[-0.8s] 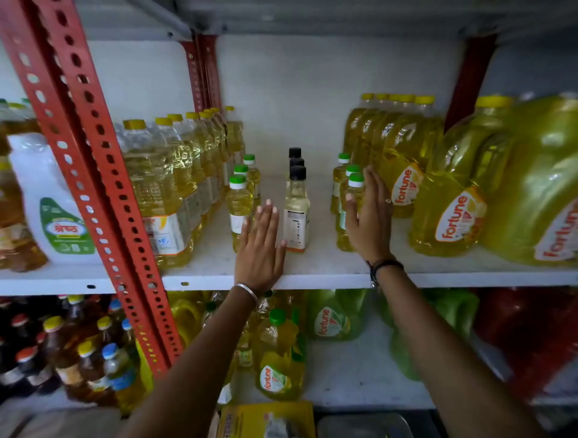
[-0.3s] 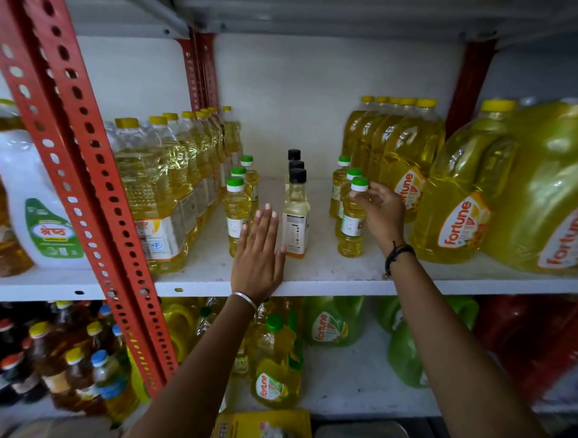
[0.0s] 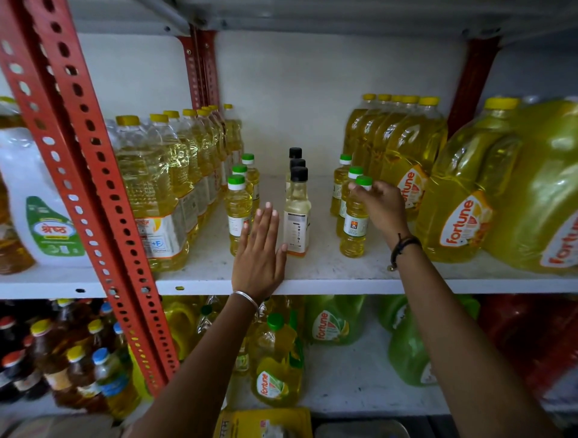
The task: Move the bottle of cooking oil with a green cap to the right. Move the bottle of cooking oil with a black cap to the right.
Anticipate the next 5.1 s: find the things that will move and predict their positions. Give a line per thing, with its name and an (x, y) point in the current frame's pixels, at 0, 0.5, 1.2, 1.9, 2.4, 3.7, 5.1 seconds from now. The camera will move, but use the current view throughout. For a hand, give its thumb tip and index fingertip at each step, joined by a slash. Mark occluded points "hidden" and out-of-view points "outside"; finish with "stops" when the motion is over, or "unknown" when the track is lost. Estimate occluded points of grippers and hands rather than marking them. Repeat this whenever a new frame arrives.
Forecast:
small green-capped oil bottle: (356, 219) (353, 220) (362, 233) (365, 236) (369, 232) stops
small black-capped oil bottle: (296, 216) (296, 216) (296, 216) (296, 216) (296, 216) (295, 219) (299, 234)
left hand: (283, 241)/(271, 209) (283, 241)/(271, 209) (283, 242)/(273, 210) (282, 242)/(271, 212) (249, 235)/(237, 203) (251, 237)/(240, 206) (250, 237)/(241, 205)
right hand: (349, 187)/(353, 191) (343, 186)/(362, 188) (357, 197)/(361, 196) (365, 199)/(377, 197) (304, 182)/(314, 173) (287, 190)/(304, 188) (290, 206)/(310, 198)

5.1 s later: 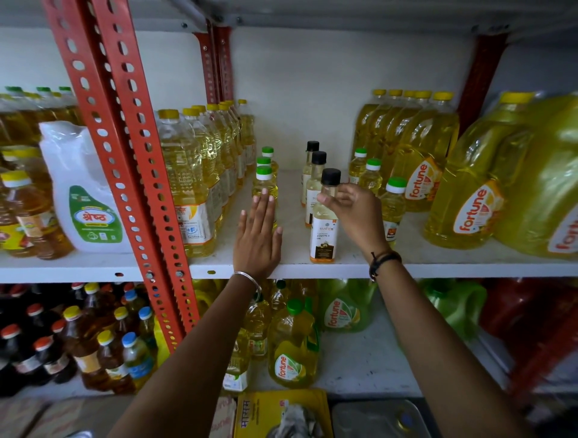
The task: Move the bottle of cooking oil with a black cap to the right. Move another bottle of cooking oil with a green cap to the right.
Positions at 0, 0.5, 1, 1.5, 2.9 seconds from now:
small green-capped oil bottle: (265, 192) (265, 192) (264, 209) (260, 212) (256, 223)
left hand: (278, 224)/(268, 195) (221, 225)/(209, 193) (216, 229)/(206, 198) stops
right hand: (318, 194)/(334, 187) (275, 180)/(284, 171) (259, 184)/(262, 176) (250, 179)/(261, 178) (248, 188)/(258, 188)

